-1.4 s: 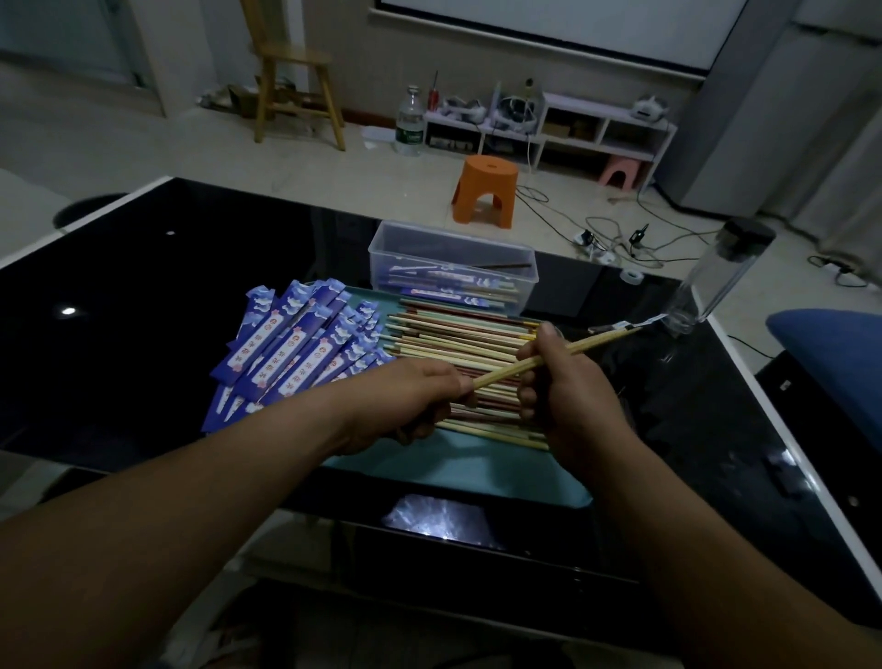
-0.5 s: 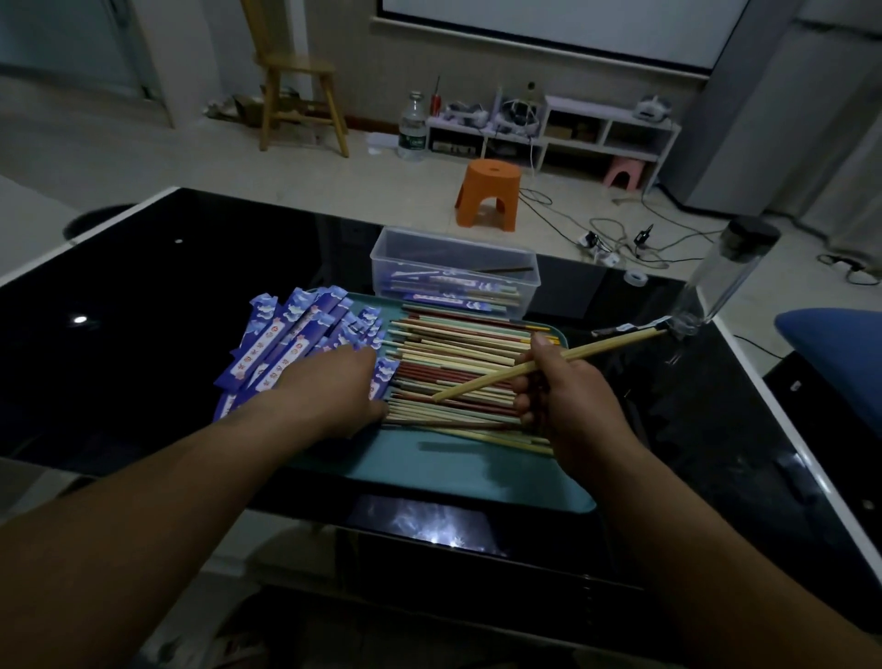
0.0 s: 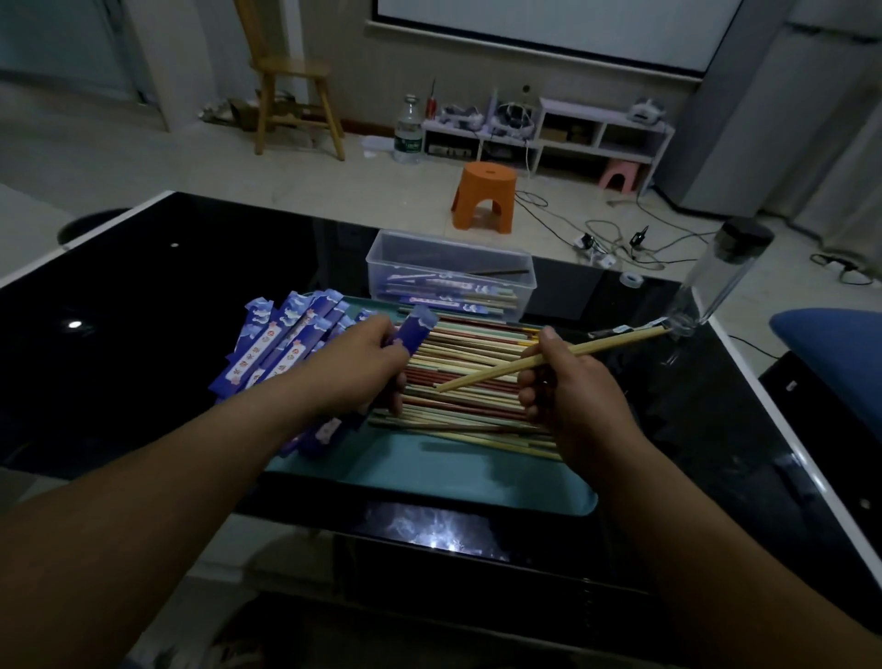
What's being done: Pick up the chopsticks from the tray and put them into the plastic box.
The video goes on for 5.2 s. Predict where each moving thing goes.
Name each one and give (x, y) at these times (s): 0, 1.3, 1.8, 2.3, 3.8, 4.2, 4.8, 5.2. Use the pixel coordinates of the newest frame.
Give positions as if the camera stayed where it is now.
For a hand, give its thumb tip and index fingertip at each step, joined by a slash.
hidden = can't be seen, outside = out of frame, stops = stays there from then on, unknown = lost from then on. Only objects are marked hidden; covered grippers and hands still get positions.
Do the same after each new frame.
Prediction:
yellow wooden chopstick pair: (554, 357) (603, 330) (585, 333) (512, 364) (505, 327) (476, 233) (451, 287) (451, 287)
blue paper chopstick sleeve: (383, 370) (413, 410) (408, 421) (409, 428) (452, 327) (437, 235) (414, 285) (414, 285)
left hand: (402, 349)/(401, 354) (448, 368)/(462, 398) (457, 354)/(445, 413) (461, 396)/(458, 419) (415, 321)/(413, 316) (374, 285)/(373, 280) (386, 293)/(383, 289) (388, 298)/(387, 295)
right hand: (541, 330)/(522, 355) (562, 310)/(543, 328) (546, 316)/(530, 337) (513, 328)/(494, 355) (560, 328)/(554, 332) (536, 247)/(532, 244) (502, 258)/(513, 271) (499, 288)/(513, 270)

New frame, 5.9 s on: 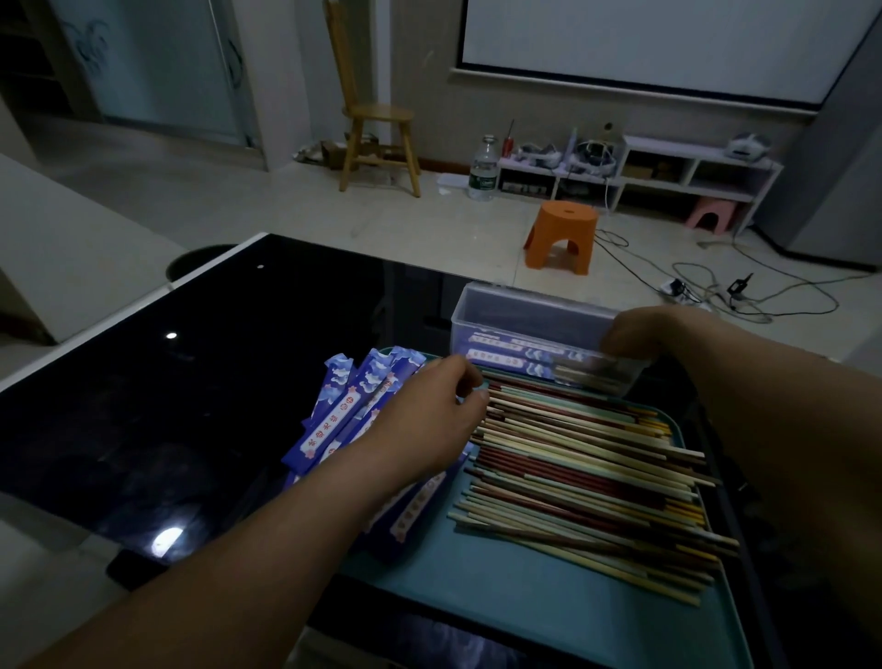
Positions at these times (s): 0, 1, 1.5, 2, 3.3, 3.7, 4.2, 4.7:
left hand: (486, 383)/(484, 380) (494, 396)/(491, 394) (502, 403)/(497, 402) (506, 499)/(507, 493) (512, 521)/(510, 508) (522, 535)/(517, 516) (518, 516)/(518, 500) (524, 522)/(522, 507)
right hand: (589, 368)/(610, 348) (588, 364)/(612, 347) (612, 325)/(626, 335) (622, 538)/(619, 548) (609, 549)/(614, 546) (603, 571)/(602, 548) (624, 550)/(616, 540) (622, 547)/(622, 551)

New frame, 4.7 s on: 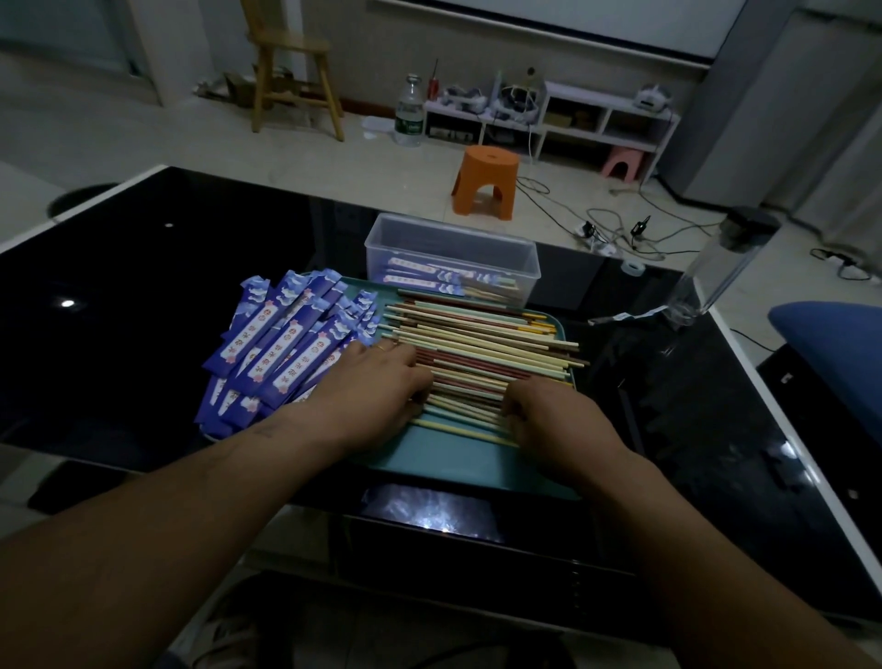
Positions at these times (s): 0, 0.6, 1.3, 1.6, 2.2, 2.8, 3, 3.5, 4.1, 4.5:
pale green chopstick pair: hidden (478, 404) (498, 359) (488, 355) (528, 370) (519, 357) (508, 362) (555, 337) (555, 333) (485, 368)
blue paper chopstick sleeve: hidden hidden hidden hidden (362, 369) (385, 347) (404, 364) (409, 362) (412, 380) (420, 394)
left hand: (429, 398)/(428, 389) (413, 394)/(437, 374) (452, 368)/(456, 394) (435, 332)/(452, 360) (359, 405)/(350, 376) (375, 356)/(352, 360) (401, 358)/(391, 357) (412, 362)/(428, 366) (424, 356)/(431, 394) (443, 382)/(447, 410)
right hand: (506, 410)/(507, 413) (511, 406)/(507, 409) (494, 336)/(484, 357) (477, 335)/(460, 358) (525, 343)/(504, 367) (513, 330)/(491, 358) (506, 337)/(485, 361) (549, 315)/(532, 329) (558, 309)/(542, 322) (497, 337)/(481, 356)

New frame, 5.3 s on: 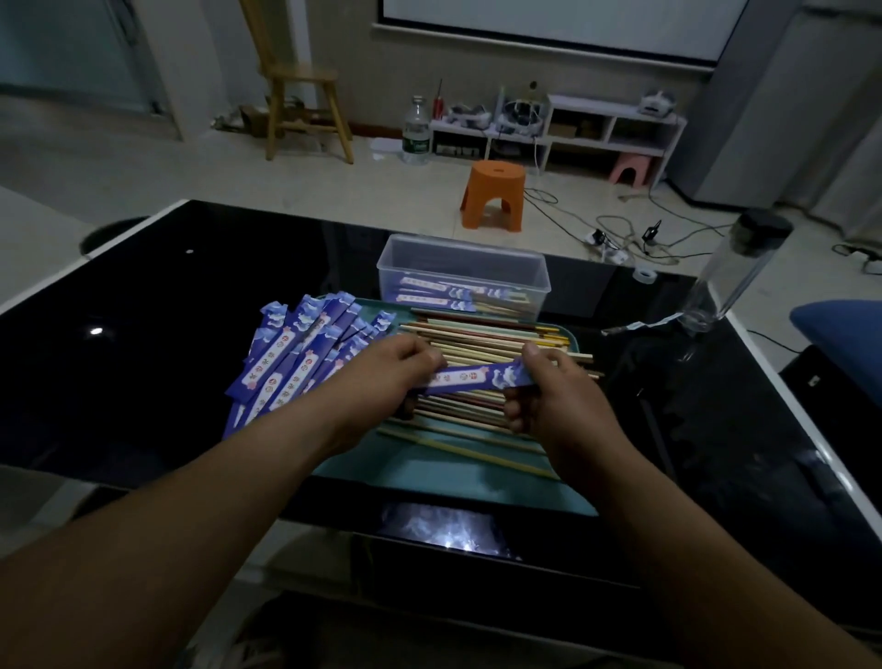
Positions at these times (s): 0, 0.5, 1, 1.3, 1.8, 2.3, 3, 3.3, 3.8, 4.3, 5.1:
pale green chopstick pair: (510, 374) (517, 269) hidden hidden hidden hidden hidden hidden hidden hidden hidden
blue paper chopstick sleeve: (471, 378) (490, 268) hidden hidden hidden hidden hidden hidden hidden hidden hidden
tan wooden chopstick pair: (471, 448) (471, 448) (471, 448) (471, 448) (471, 448) (494, 451) (482, 369) (496, 350) (514, 375) stops
left hand: (436, 350)/(438, 371) (389, 286)/(386, 286) (381, 288)/(382, 288) (406, 351)/(407, 351) (440, 432)/(441, 415) (429, 430)/(428, 421) (416, 376)/(411, 384) (424, 370)/(426, 391) (412, 367)/(427, 374) (363, 408)/(353, 384) (376, 406)/(359, 389)
right hand: (526, 345)/(515, 364) (548, 263)/(539, 267) (530, 260)/(531, 266) (514, 377)/(519, 387) (514, 433)/(514, 425) (559, 426)/(545, 425) (514, 374)/(521, 374) (488, 379)/(485, 391) (495, 364)/(483, 375) (502, 363)/(491, 378) (501, 363)/(489, 379)

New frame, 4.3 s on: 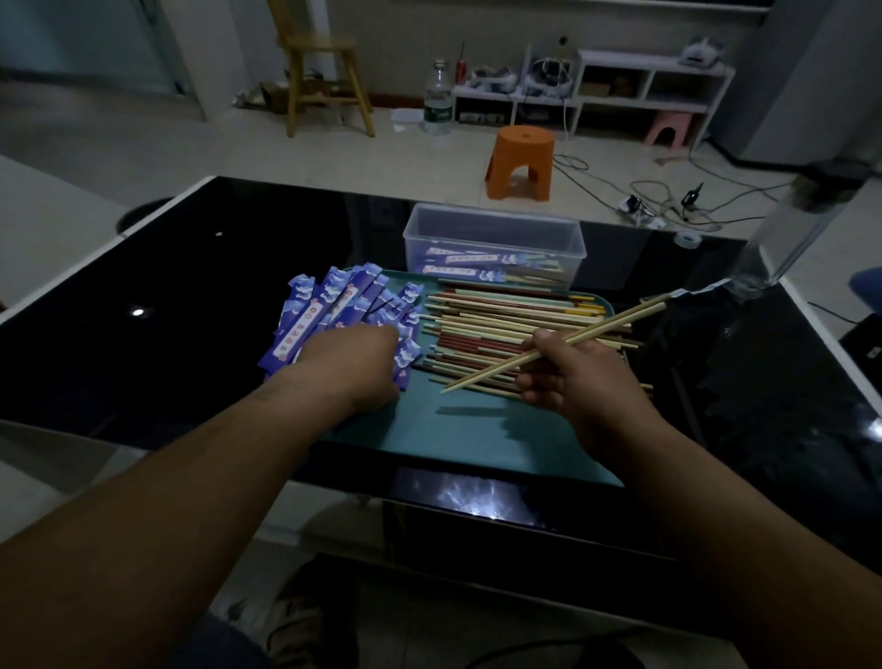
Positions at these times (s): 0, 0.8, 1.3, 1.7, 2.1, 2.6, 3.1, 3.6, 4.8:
tan wooden chopstick pair: (555, 345) (556, 345) (582, 315) (588, 312) (645, 293) (588, 320) (539, 345) (526, 341) (510, 222)
blue paper chopstick sleeve: (400, 352) (404, 342) (432, 349) (453, 357) (458, 351) (486, 352) (472, 365) (473, 348) (466, 228)
left hand: (393, 379)/(383, 355) (407, 377)/(389, 360) (449, 358)/(429, 339) (478, 360)/(468, 347) (476, 354)/(479, 336) (503, 363)/(511, 344) (481, 360)/(471, 376) (470, 325)/(466, 332) (370, 235)/(379, 252)
right hand: (536, 331)/(525, 347) (536, 332)/(523, 348) (547, 312)/(543, 345) (544, 316)/(542, 336) (614, 278)/(595, 294) (543, 316)/(526, 328) (641, 282)/(624, 290) (584, 310)/(576, 324) (563, 206)/(547, 215)

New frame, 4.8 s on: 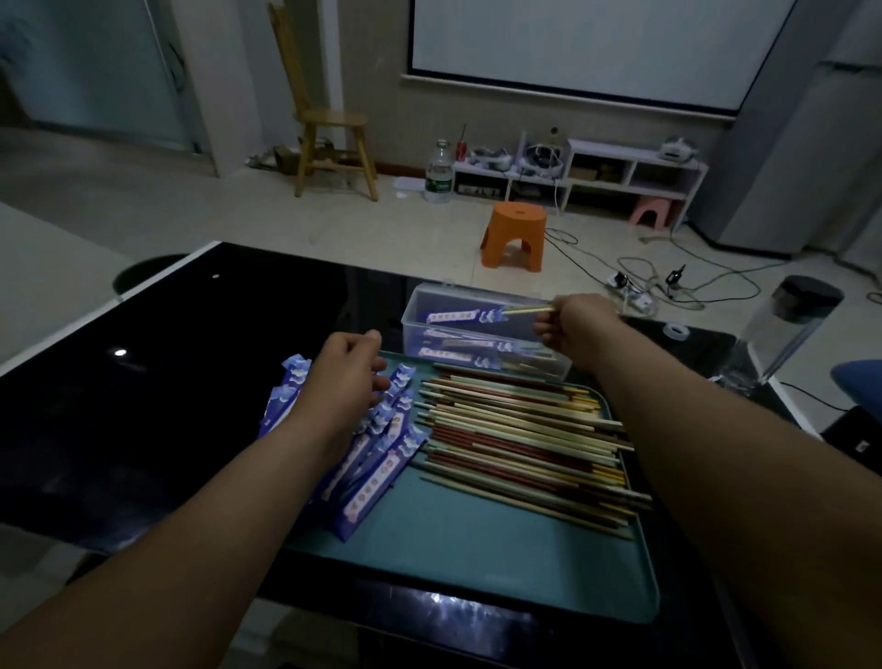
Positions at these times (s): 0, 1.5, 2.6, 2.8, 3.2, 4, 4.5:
blue paper chopstick sleeve: (379, 483) (424, 437) (441, 468) (442, 469) (443, 471) (429, 434) (434, 455)
pale green chopstick pair: hidden hidden hidden hidden hidden (517, 464) (540, 441)
left hand: (370, 330)/(378, 344) (424, 449)/(415, 439) (445, 474)/(443, 466) (443, 474)/(441, 464) (440, 476)/(441, 468) (450, 440)/(445, 425) (468, 455)/(458, 470)
right hand: (559, 303)/(543, 311) (546, 481)/(542, 477) (537, 472)/(537, 470) (536, 475)/(536, 471) (529, 486)/(532, 477) (525, 466)/(532, 474) (567, 412)/(555, 430)

